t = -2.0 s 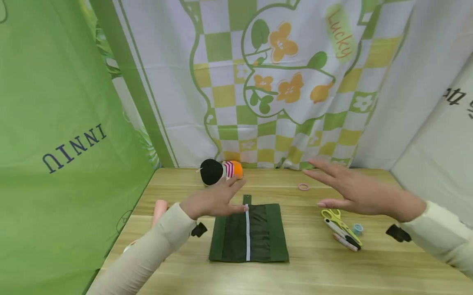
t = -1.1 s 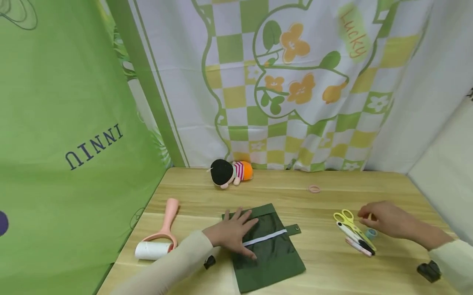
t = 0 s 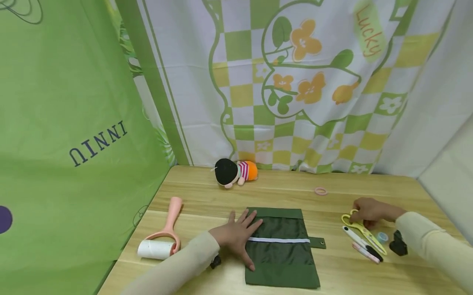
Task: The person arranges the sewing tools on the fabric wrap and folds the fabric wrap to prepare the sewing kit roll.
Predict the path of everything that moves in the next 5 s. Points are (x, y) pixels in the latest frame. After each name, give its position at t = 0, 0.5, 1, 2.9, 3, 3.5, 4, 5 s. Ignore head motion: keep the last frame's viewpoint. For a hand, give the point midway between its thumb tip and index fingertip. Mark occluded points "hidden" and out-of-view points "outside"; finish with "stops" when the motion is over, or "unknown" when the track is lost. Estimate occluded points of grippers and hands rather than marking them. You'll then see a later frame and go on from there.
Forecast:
yellow scissors: (361, 229) (305, 217) (253, 205) (255, 240) stops
white and black thread snips: (362, 243) (362, 243) (362, 243) (362, 243) (362, 243) (362, 243) (338, 211) (276, 218)

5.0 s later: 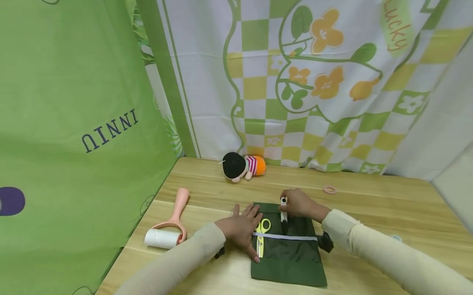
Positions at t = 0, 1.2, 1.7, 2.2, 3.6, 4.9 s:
white and black thread snips: (284, 215) (285, 245) stops
light blue thread spool: (396, 238) (396, 238) (396, 238) hidden hidden (272, 232)
right hand: (282, 204) (286, 227) unknown

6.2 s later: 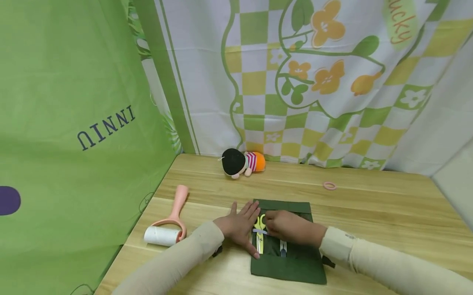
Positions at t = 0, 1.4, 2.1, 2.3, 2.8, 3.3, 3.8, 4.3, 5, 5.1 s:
pink seam ripper: (372, 247) (372, 247) (372, 247) (372, 247) (372, 247) (372, 247) (372, 247) (371, 247) (294, 214) (289, 217)
right hand: (271, 231) (273, 225) (272, 232) (274, 229) (274, 226) (273, 229) (327, 210) (372, 248) (295, 210) (290, 211)

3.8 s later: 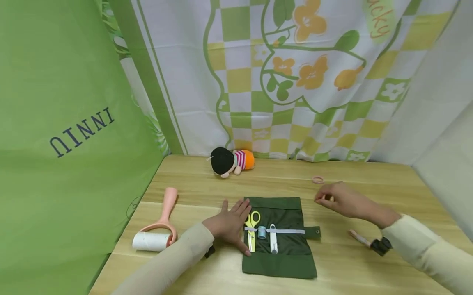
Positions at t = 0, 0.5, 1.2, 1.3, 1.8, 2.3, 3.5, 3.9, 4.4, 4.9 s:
dark green fabric wrap: (276, 237) (276, 237) (276, 237) (276, 237) (276, 237) (276, 237) (281, 233) (296, 230) (292, 234) (293, 234)
pink seam ripper: (360, 238) (359, 237) (284, 211) (279, 214) (283, 222) (282, 231) (297, 225) stops
right hand: (316, 204) (359, 238) (285, 206) (281, 208) (284, 215) (284, 223) (310, 262) (320, 216) (329, 274) (328, 264)

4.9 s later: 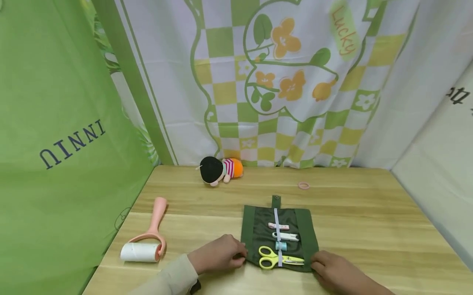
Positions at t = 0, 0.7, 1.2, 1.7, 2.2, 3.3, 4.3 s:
dark green fabric wrap: (279, 238) (275, 227) (273, 227) (277, 249) (269, 252) (274, 247) (271, 246)
left hand: (247, 258) (246, 224) (250, 235) (248, 242) (243, 241) (268, 238) (267, 231)
right hand: (313, 266) (306, 227) (307, 241) (318, 256) (303, 244) (274, 228) (266, 230)

